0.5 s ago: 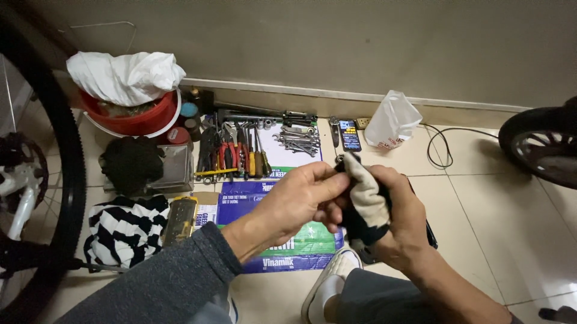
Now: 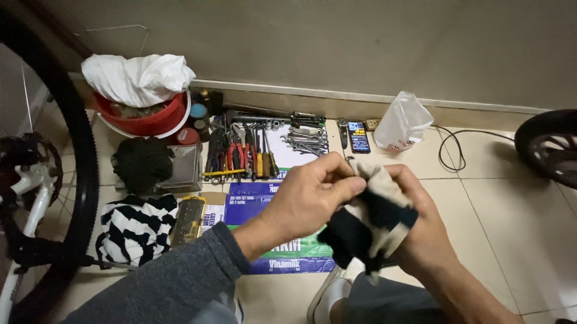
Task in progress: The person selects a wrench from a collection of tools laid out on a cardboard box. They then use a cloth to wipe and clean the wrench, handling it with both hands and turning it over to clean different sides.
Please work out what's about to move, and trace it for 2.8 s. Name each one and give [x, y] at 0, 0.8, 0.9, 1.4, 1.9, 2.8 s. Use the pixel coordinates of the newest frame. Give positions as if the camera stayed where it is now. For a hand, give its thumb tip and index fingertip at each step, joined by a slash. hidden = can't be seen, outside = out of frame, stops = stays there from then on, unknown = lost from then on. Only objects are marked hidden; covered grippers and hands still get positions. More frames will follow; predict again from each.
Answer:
black and cream striped cloth: [370, 216] [370, 216] [371, 219] [369, 223] [382, 199] [375, 212]
left hand: [361, 184]/[353, 190] [363, 191]/[348, 194] [361, 192]/[347, 196] [360, 194]/[349, 195] [340, 158]/[341, 167] [355, 178]/[358, 158]
right hand: [367, 208]/[372, 185] [369, 203]/[380, 196] [369, 192]/[387, 214] [362, 205]/[378, 194] [362, 212]/[367, 175] [372, 191]/[370, 167]

